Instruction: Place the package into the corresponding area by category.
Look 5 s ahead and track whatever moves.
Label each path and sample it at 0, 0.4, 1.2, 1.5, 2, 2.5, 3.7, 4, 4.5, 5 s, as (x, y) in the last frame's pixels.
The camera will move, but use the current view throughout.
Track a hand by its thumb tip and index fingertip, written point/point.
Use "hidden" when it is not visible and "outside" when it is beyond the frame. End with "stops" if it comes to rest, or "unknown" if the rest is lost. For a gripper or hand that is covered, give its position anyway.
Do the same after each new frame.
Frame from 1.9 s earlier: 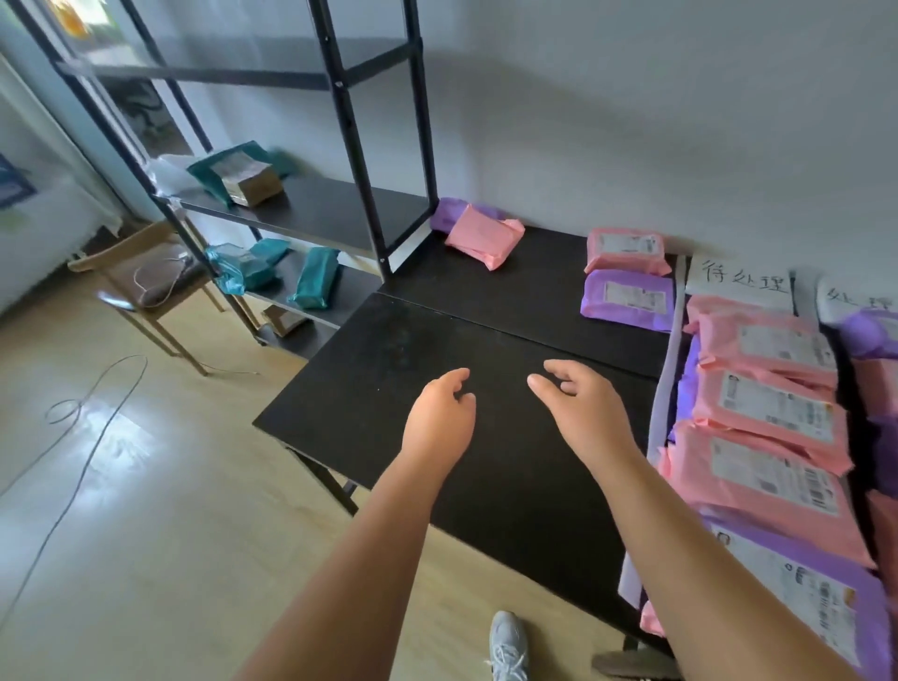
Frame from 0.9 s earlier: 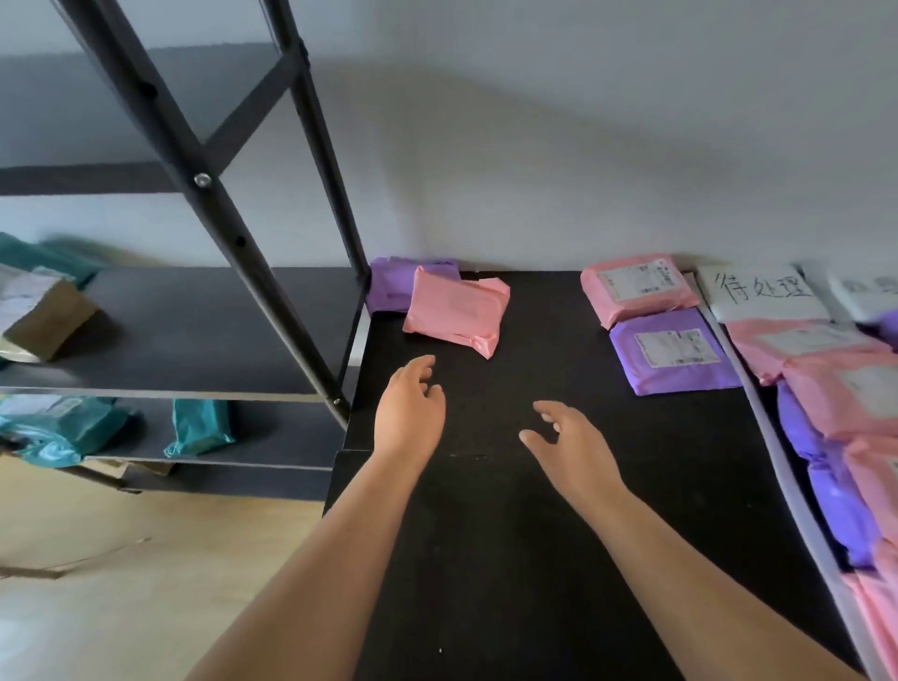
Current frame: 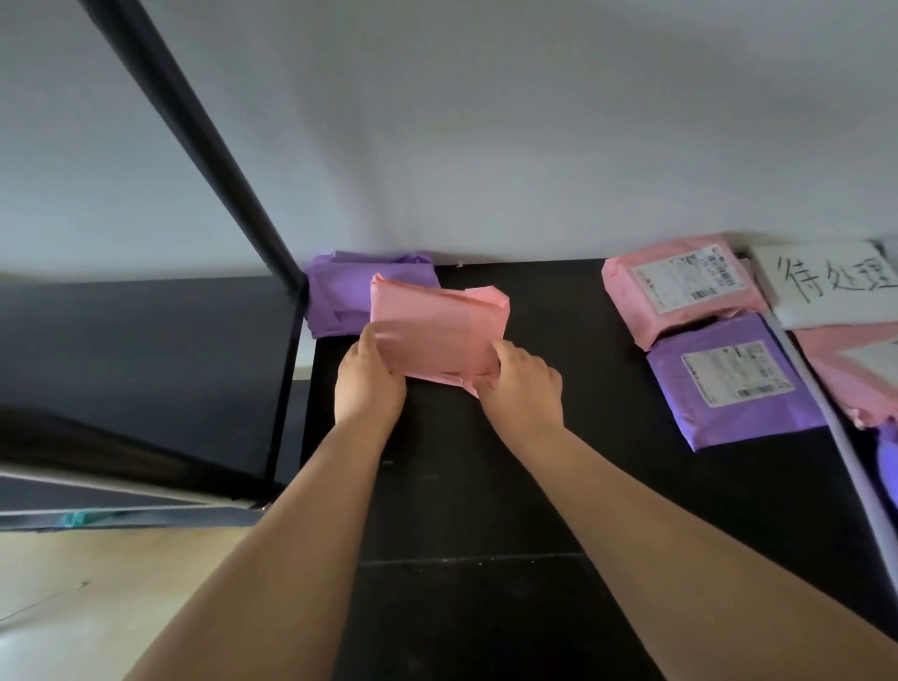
pink mailer bag with white label: (438, 330) (451, 364) outside outside hidden hidden hidden hidden hidden hidden
left hand: (387, 366)/(376, 327) (398, 394)/(373, 352) outside unknown
right hand: (478, 376)/(493, 346) (506, 399)/(535, 383) outside unknown

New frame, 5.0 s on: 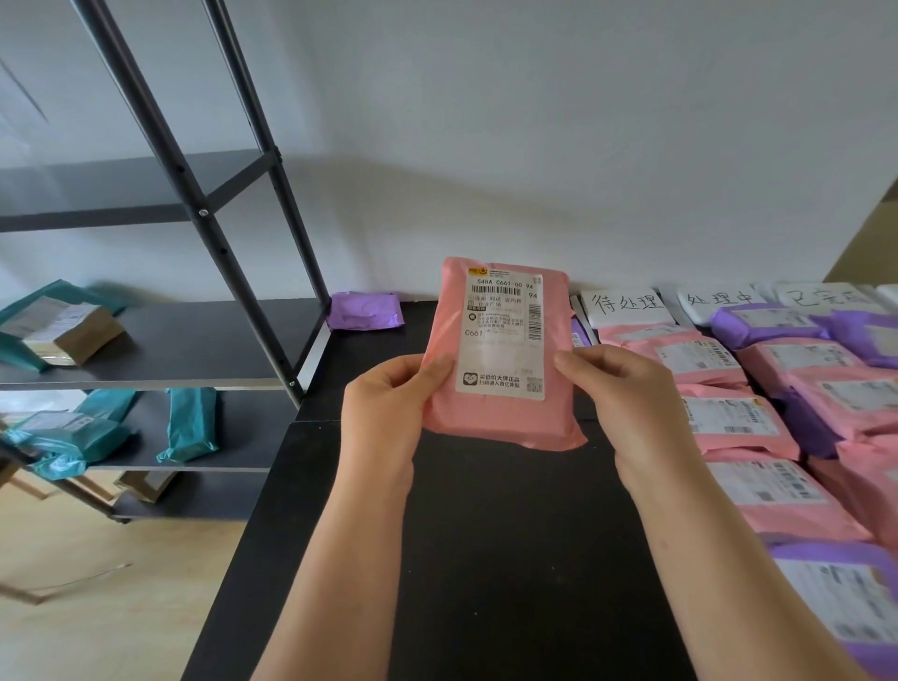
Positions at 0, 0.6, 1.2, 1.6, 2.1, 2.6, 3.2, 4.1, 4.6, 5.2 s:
pink mailer bag with white label: (502, 351) (529, 402) (630, 485) (821, 460) outside outside outside outside hidden hidden
purple mailer bag with white label: (579, 333) (579, 333) (579, 333) (579, 333) (579, 333) (579, 333) (579, 333) (579, 333) (579, 333) (551, 344)
left hand: (445, 352)/(449, 356) (467, 379)/(487, 374) (568, 419)/(579, 410) (703, 426)/(675, 402) outside outside outside (531, 377)/(525, 362) (517, 349)/(519, 340) (517, 360)/(523, 349)
right hand: (559, 356)/(553, 358) (627, 365)/(623, 335) (715, 476)/(712, 469) outside outside outside outside (607, 390)/(607, 375) (571, 349)/(579, 346) (558, 369)/(557, 360)

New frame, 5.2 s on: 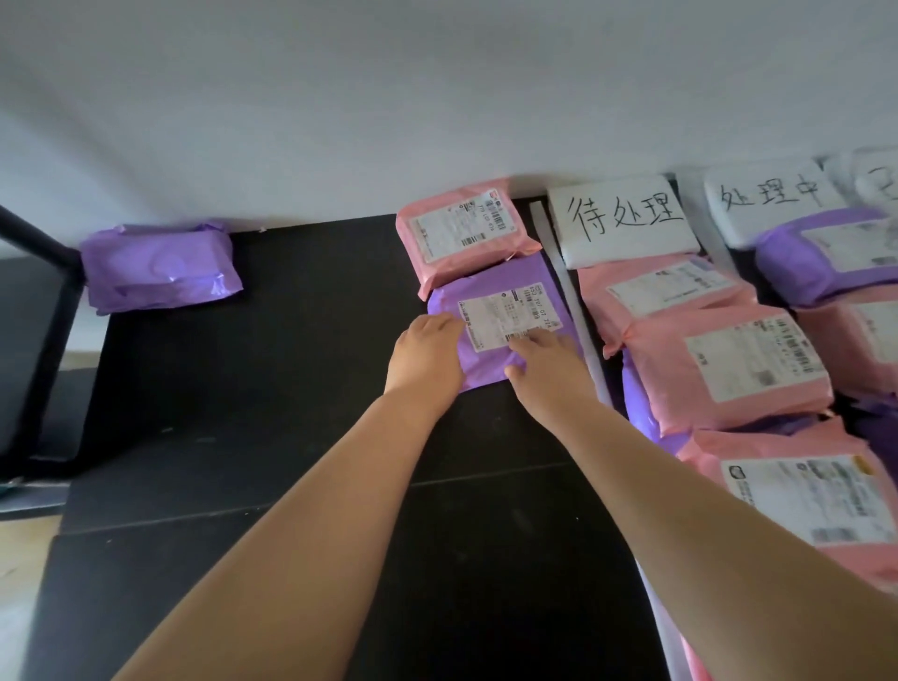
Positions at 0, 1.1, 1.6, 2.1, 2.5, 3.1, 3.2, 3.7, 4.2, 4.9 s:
purple mailer bag with white label: (502, 317) (422, 447) outside hidden hidden hidden hidden hidden hidden hidden
left hand: (446, 363)/(455, 333) (370, 497)/(364, 477) unknown
right hand: (515, 363)/(512, 339) (528, 491)/(549, 433) outside unknown

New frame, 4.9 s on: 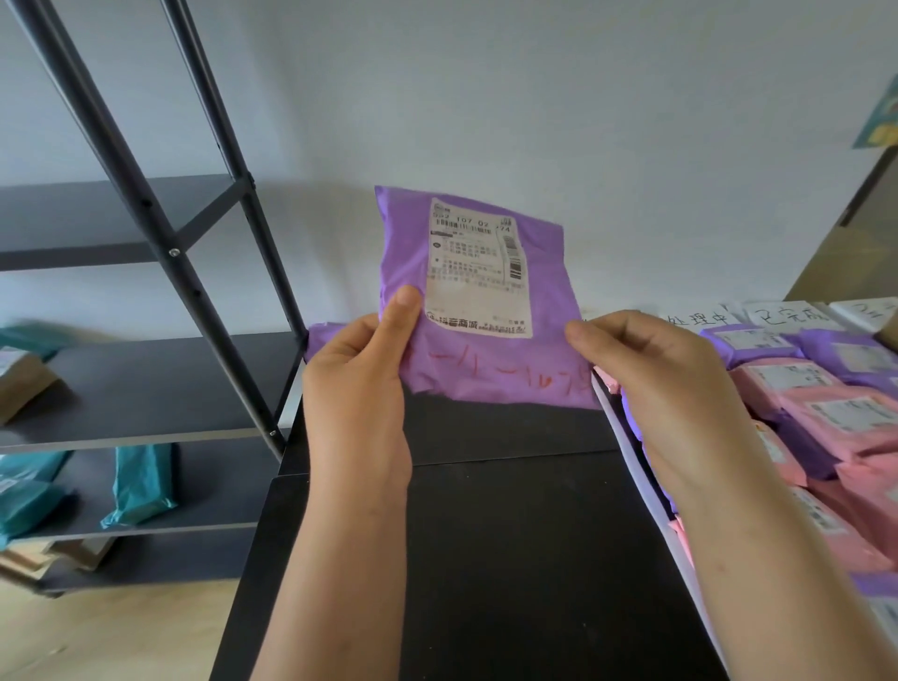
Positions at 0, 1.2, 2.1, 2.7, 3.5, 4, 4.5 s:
purple mailer bag with white label: (480, 295) (471, 328) (859, 531) outside outside outside outside
left hand: (415, 291)/(436, 316) (411, 320)/(415, 316) (682, 453)/(713, 447) outside outside outside outside
right hand: (570, 322)/(566, 346) (565, 355)/(567, 390) outside outside outside outside outside

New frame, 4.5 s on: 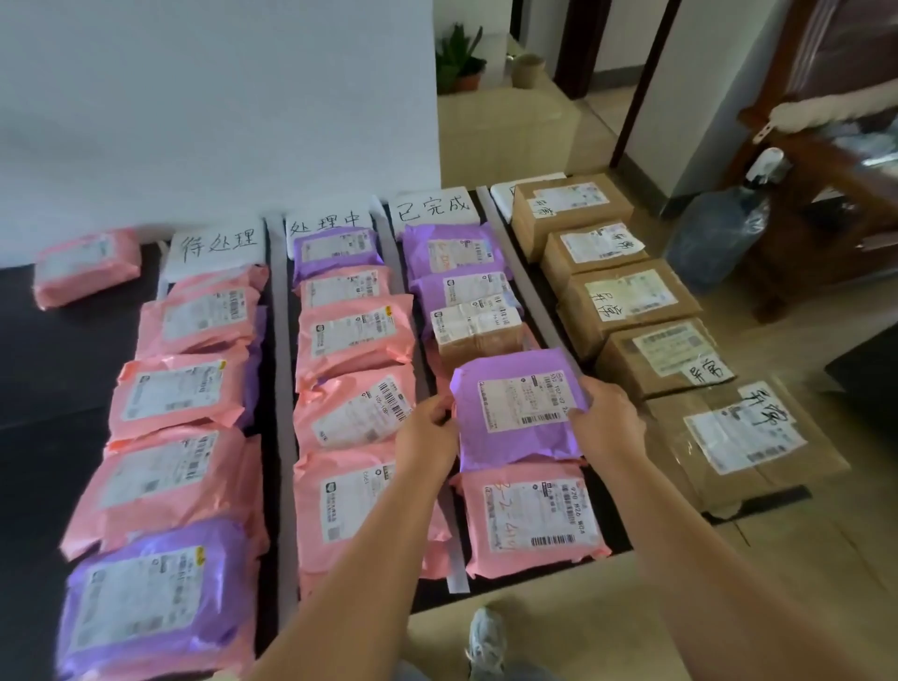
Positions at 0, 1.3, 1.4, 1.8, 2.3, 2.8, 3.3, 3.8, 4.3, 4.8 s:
purple mailer bag with white label: (519, 407) (460, 383) stops
small pink mailer bag with red handwriting: (86, 265) (86, 265) (86, 265) (86, 265) (86, 265) (86, 265) (87, 264) (33, 273) outside outside
left hand: (445, 432)/(463, 421) outside outside outside outside outside (21, 283)/(36, 277) outside outside outside
right hand: (579, 408)/(565, 390) outside outside outside outside (9, 295)/(43, 276) (104, 255)/(121, 261) (50, 260)/(47, 262) outside outside

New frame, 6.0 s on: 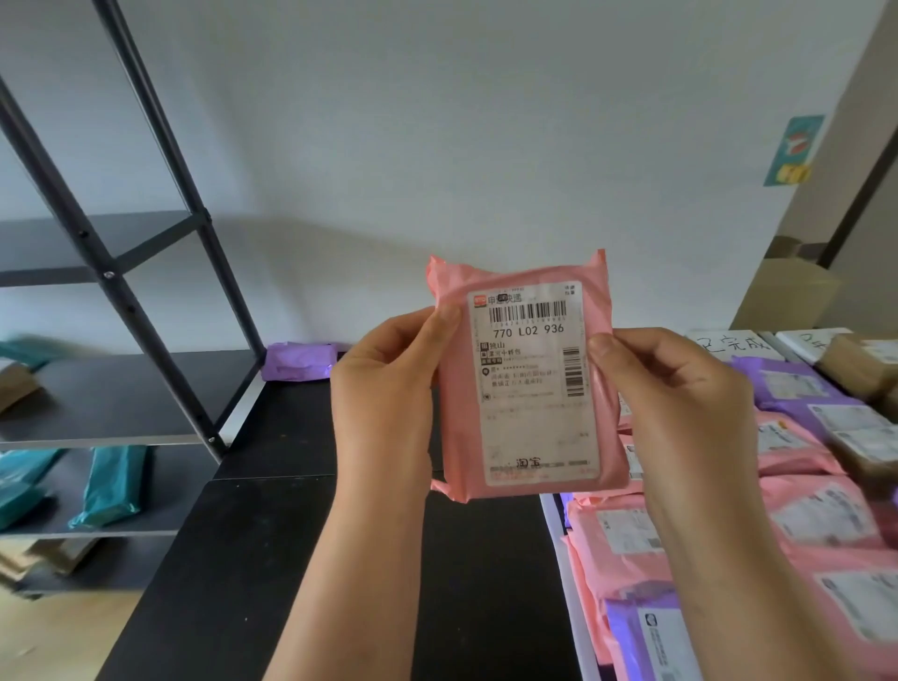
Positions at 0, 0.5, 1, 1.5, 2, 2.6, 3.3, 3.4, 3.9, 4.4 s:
small pink mailer bag with red handwriting: (528, 376) (539, 357) (513, 378) (511, 394) (534, 394) (516, 376) (484, 404) (494, 416) (545, 489) (767, 576)
left hand: (455, 307)/(461, 313) (478, 338)/(480, 338) (462, 361)/(461, 369) (461, 370)/(461, 374) (458, 324)/(472, 349) (445, 338)/(451, 396) (419, 384)/(432, 378) (425, 392)/(444, 385) (485, 431)/(497, 417) (691, 534)/(652, 510)
right hand: (606, 340)/(590, 355) (601, 333)/(591, 339) (580, 364)/(594, 412) (570, 373)/(582, 408) (586, 361)/(578, 377) (587, 347)/(585, 389) (563, 382)/(573, 338) (567, 385)/(579, 339) (629, 470)/(620, 477) outside

